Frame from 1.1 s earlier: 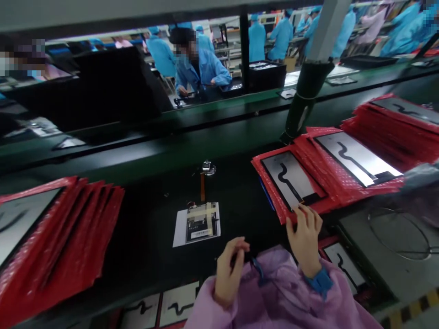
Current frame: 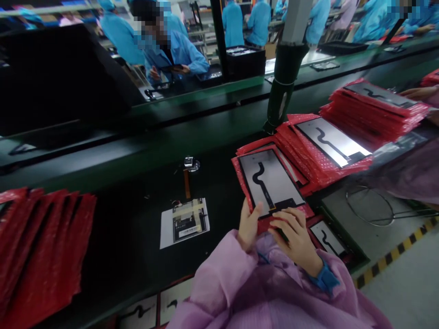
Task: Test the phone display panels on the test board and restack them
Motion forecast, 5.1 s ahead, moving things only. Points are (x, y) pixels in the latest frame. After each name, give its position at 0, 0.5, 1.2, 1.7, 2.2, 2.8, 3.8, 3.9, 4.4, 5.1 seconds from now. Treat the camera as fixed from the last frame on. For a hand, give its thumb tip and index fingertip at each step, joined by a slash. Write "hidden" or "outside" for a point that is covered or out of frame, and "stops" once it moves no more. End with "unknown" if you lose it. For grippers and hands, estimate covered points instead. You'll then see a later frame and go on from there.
display panel with black flex cable: (269, 180) (229, 199) (232, 192) stops
red bubble-wrap sleeve: (270, 186) (231, 204) (233, 197) stops
blue pen: (250, 182) (250, 182) (271, 194) (250, 230) (265, 207) (249, 210) (310, 179) (307, 178) (309, 180) (242, 223)
blue pen cap: hidden hidden (251, 204) (237, 249) (196, 250) (214, 239) (214, 239) (213, 239) (214, 238) (222, 241)
left hand: (261, 201)/(257, 195) (221, 222)/(217, 213) (218, 222)/(210, 211) (239, 250)/(244, 261) (193, 248)/(204, 260) (214, 239)/(217, 238) (215, 240)/(216, 238) (215, 240)/(216, 237) (216, 240)/(216, 238) (222, 243)/(223, 238)
right hand: (272, 228)/(271, 226) (256, 194)/(250, 185) (257, 196)/(263, 198) (234, 240)/(240, 250) (255, 201)/(257, 203) (235, 206)/(246, 215) (294, 174)/(299, 183) (293, 175)/(298, 184) (294, 175)/(299, 184) (228, 209)/(232, 229)

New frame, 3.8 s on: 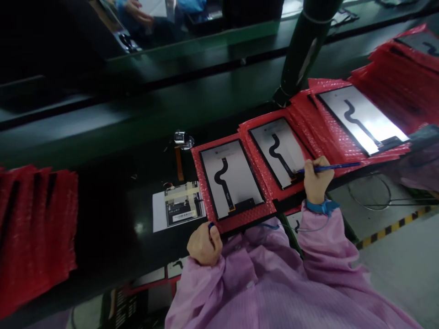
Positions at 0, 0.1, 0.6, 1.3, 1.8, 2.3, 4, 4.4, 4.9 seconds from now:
blue pen: (328, 168) (323, 166) (327, 170) (243, 214) (239, 224) (233, 132) (243, 145) stops
blue pen cap: (211, 226) (211, 225) (211, 225) (219, 230) (219, 245) hidden hidden hidden hidden
orange ribbon cable: (179, 164) (179, 164) (179, 164) (179, 164) (179, 164) (179, 164) (171, 162) (186, 170) (195, 177)
left hand: (212, 227)/(213, 224) (212, 227)/(213, 223) (213, 227)/(214, 224) (219, 234)/(221, 226) (220, 251)/(226, 242) (181, 177)/(179, 173) (174, 161)/(178, 167) (185, 168)/(189, 177) (196, 180)/(199, 186)
right hand: (307, 160)/(311, 171) (306, 161)/(310, 172) (308, 161)/(312, 172) (226, 201)/(230, 221) (211, 225)/(207, 234) (232, 141)/(231, 132) unknown

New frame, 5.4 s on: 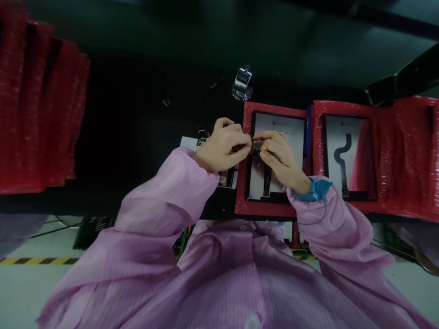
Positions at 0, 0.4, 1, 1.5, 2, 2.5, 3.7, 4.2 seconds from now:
display panel with black flex cable: (277, 158) (277, 158) (277, 158) (277, 158) (277, 158) (277, 158) (282, 158) (236, 175)
orange ribbon cable: (250, 144) (250, 145) (250, 144) (251, 145) (244, 146) (236, 130) (223, 126) hidden
left hand: (248, 147)/(246, 155) (248, 147)/(247, 155) (250, 149)/(246, 155) (252, 149)/(249, 153) (240, 142)/(239, 140) (229, 182)/(233, 168) (255, 200)/(255, 187) (225, 136)/(237, 114)
right hand: (261, 151)/(263, 160) (261, 150)/(263, 159) (258, 152)/(262, 160) (259, 152)/(261, 160) (259, 150)/(257, 157) (274, 139)/(264, 141) (311, 186)/(310, 164) (240, 243)/(247, 198)

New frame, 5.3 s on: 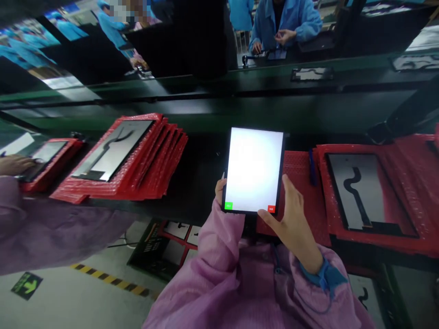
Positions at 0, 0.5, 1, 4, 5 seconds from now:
clear protective film: hidden hidden hidden (256, 157) (253, 180)
right hand: (259, 209)/(282, 175) (246, 181)/(242, 170) (260, 194)/(257, 182) (271, 125)/(272, 135) (278, 156)/(276, 160)

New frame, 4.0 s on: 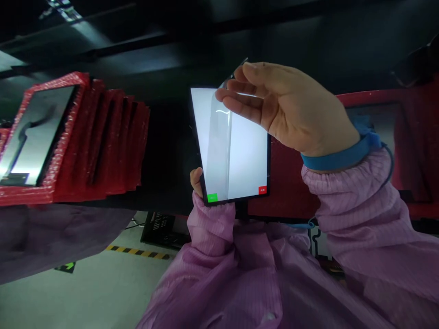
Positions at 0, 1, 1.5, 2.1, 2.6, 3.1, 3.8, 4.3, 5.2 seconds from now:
display panel with black flex cable: hidden (231, 139) (234, 139) (238, 139) (273, 156) (275, 159) (281, 165) (311, 157) (286, 166)
clear protective film: (223, 128) (231, 162) (238, 150) (245, 138) hidden hidden hidden hidden hidden
right hand: (240, 54)/(246, 78) (264, 122)/(261, 128) unknown

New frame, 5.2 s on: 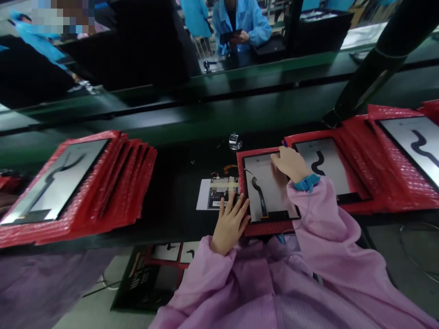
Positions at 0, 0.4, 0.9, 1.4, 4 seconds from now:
orange ribbon cable: (230, 168) (235, 172) (242, 179) (243, 177) (227, 159)
left hand: (247, 215)/(250, 200) (234, 165)/(237, 161) (240, 174)/(239, 181) (240, 173)/(239, 182) (150, 204)/(137, 199)
right hand: (274, 154)/(277, 155) (243, 174)/(245, 181) (245, 180)/(245, 185) (241, 180)/(246, 184) (251, 159)/(244, 155)

